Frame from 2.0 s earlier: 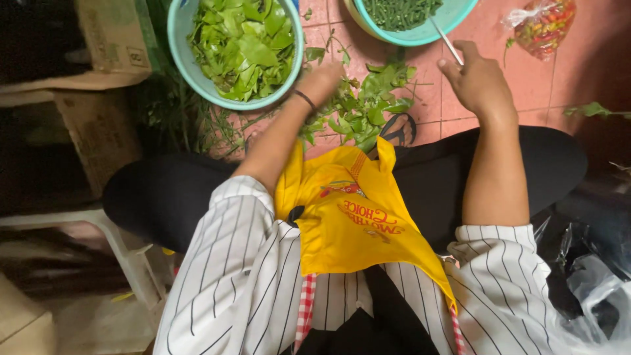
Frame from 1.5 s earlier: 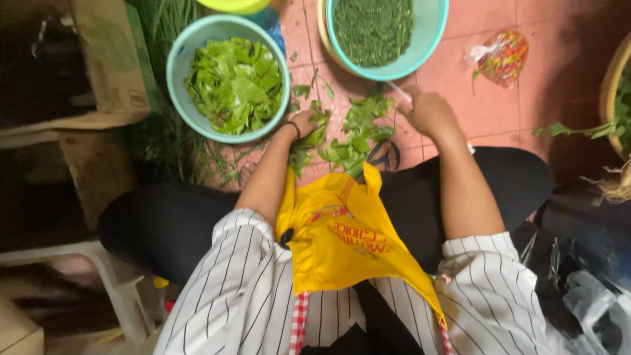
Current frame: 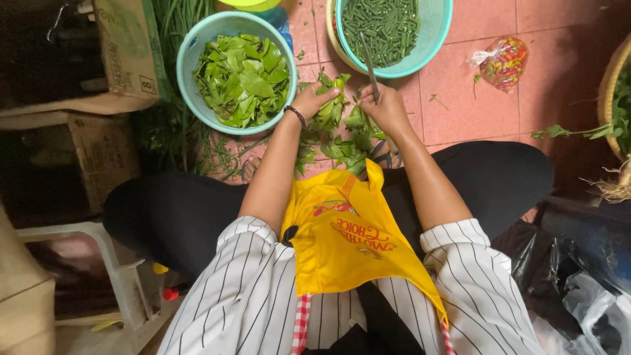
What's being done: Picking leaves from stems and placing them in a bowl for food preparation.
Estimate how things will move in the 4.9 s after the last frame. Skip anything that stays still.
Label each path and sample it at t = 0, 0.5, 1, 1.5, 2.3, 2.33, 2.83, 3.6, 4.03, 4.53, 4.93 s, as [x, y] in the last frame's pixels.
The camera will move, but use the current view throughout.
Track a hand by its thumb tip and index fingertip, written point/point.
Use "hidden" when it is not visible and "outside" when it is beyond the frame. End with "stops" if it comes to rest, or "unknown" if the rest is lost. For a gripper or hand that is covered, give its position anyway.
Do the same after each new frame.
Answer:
white-handled kitchen knife: [374, 83] [369, 87] [378, 89] [370, 90] [354, 71] [354, 73] [362, 80] [366, 78] [366, 89] [366, 91] [390, 81]
bunch of leafy green stems: [340, 126] [344, 125] [347, 127] [347, 133] [344, 135] [344, 136] [331, 136] [338, 117] [343, 126] [346, 134] [352, 135]
left hand: [339, 92]/[331, 85] [342, 94]/[340, 90] [328, 102]/[328, 97] [350, 106]/[359, 107] [357, 96]/[354, 89] [357, 97]/[354, 90] [363, 112]/[367, 110] [309, 126]/[291, 111] [319, 137]/[319, 128] [344, 124]/[354, 113] [347, 137]/[356, 123]
right hand: [360, 104]/[363, 98] [359, 104]/[362, 105] [377, 111]/[384, 109] [375, 112]/[378, 107] [363, 84]/[368, 85] [363, 84]/[369, 86] [369, 88]/[377, 94] [370, 89]/[379, 77] [365, 101]/[371, 93] [354, 106]/[357, 103] [368, 89]/[369, 93]

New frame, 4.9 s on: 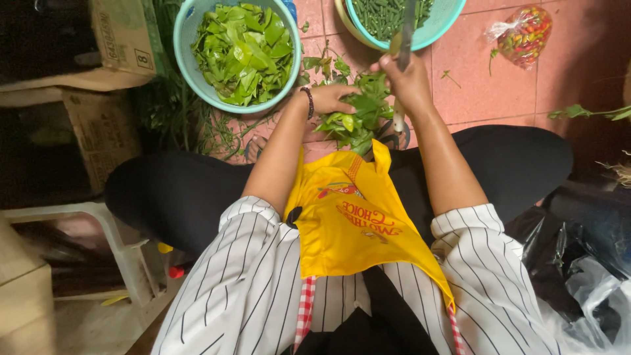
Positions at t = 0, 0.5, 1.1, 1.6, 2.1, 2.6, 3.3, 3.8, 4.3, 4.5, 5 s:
white-handled kitchen knife: [405, 51] [388, 52] [358, 48] [380, 37] [372, 45] [348, 80] [399, 62] [402, 46] [396, 44] [414, 37] [409, 39]
bunch of leafy green stems: [361, 110] [357, 115] [339, 109] [347, 98] [347, 98] [352, 106] [357, 106] [359, 102] [361, 113] [361, 104] [359, 105]
left hand: [355, 113]/[365, 99] [369, 72]/[370, 60] [366, 72]/[366, 73] [281, 50]/[278, 34] [322, 108]/[320, 104] [344, 85]/[346, 83] [340, 80]/[334, 71] [360, 57]/[361, 50] [371, 83]/[371, 73] [364, 62]/[366, 57] [366, 57]/[370, 61]
right hand: [380, 60]/[381, 65] [375, 74]/[376, 77] [369, 61]/[374, 67] [388, 49]/[388, 53] [378, 58]/[382, 57] [344, 106]/[354, 92] [380, 78]/[380, 63] [374, 75]/[382, 55] [379, 64]/[379, 66] [389, 54]/[390, 59] [382, 56]/[380, 52]

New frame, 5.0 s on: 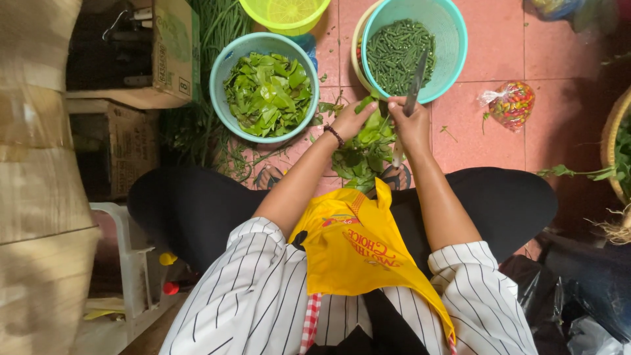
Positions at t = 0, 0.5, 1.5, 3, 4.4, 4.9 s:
white-handled kitchen knife: [413, 94] [408, 96] [417, 96] [423, 90] [374, 99] [417, 105]
left hand: [376, 106]/[378, 110] [376, 122]/[374, 112] [364, 91]/[384, 104] [385, 132]/[378, 130] [376, 125]/[377, 124] [304, 83]/[291, 70]
right hand: [389, 106]/[387, 102] [389, 108]/[388, 105] [395, 106]/[399, 105] [402, 104]/[406, 102] [382, 111]/[388, 122] [420, 115]/[430, 117]

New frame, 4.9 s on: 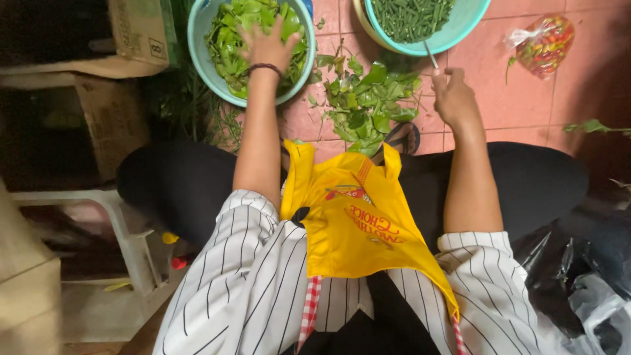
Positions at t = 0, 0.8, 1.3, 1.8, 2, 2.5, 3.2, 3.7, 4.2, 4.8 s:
white-handled kitchen knife: [433, 59] [414, 50] [390, 58] [366, 62] [385, 58] [403, 94] [380, 69] [412, 63] [407, 71] [413, 71]
left hand: [299, 37]/[282, 21] [341, 81]/[340, 84] [369, 78]/[374, 86] [370, 73]/[368, 83] [370, 98]/[368, 104] [300, 60]/[300, 57] [367, 86]/[365, 77] [360, 83]/[371, 74] [298, 61]/[290, 58] [344, 116]/[347, 113]
right hand: [436, 71]/[447, 72] [421, 66]/[414, 78] [395, 73]/[389, 62] [376, 81]/[376, 72] [391, 76]/[391, 74] [401, 93]/[408, 99] [371, 92]/[383, 89] [399, 80]/[409, 85] [403, 90]/[413, 87] [408, 93]/[418, 86]

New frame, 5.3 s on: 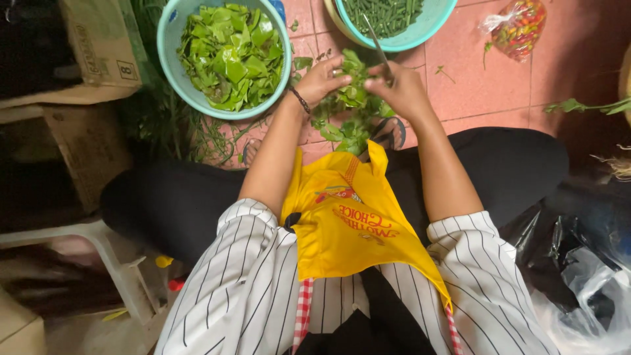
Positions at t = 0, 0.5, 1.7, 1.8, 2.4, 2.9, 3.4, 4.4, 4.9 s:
white-handled kitchen knife: [381, 53] [401, 53] [408, 65] [406, 64] [408, 52] [393, 56] [379, 58] [416, 49] [403, 54]
bunch of leafy green stems: [353, 97] [358, 98] [365, 109] [365, 111] [367, 107] [361, 106] [356, 116] [353, 93] [353, 93]
left hand: [351, 80]/[357, 63] [340, 50]/[345, 48] [370, 85]/[372, 78] [372, 82]/[374, 83] [357, 75]/[362, 75] [346, 69]/[354, 71] [363, 78]/[368, 69] [305, 68]/[308, 71] [313, 101]/[308, 72]
right hand: [367, 86]/[372, 75] [383, 72]/[386, 69] [382, 65]/[387, 62] [380, 66]/[386, 65] [381, 66]/[391, 61] [368, 81]/[374, 81] [375, 80]/[376, 82] [419, 65]/[419, 66] [402, 79]/[412, 77]

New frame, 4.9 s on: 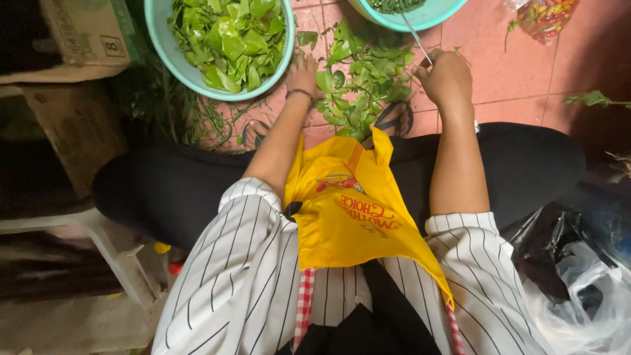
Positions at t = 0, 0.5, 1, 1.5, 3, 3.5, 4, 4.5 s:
white-handled kitchen knife: [418, 41] [415, 42] [402, 44] [407, 38] [396, 39] [477, 20] [593, 68] [561, 65]
bunch of leafy green stems: [363, 81] [368, 80] [367, 90] [361, 94] [358, 92] [360, 83] stops
left hand: [317, 86]/[313, 54] [336, 77]/[338, 66] [370, 70]/[369, 81] [370, 65]/[365, 72] [369, 73]/[365, 73] [316, 59]/[312, 56] [304, 49]/[306, 46] [281, 42]/[284, 38]
right hand: [414, 69]/[426, 67] [410, 71]/[419, 67] [383, 68]/[388, 59] [377, 69]/[393, 64] [374, 72]/[381, 69] [455, 37]/[453, 45] [547, 84]/[553, 70] [520, 78]/[528, 66]

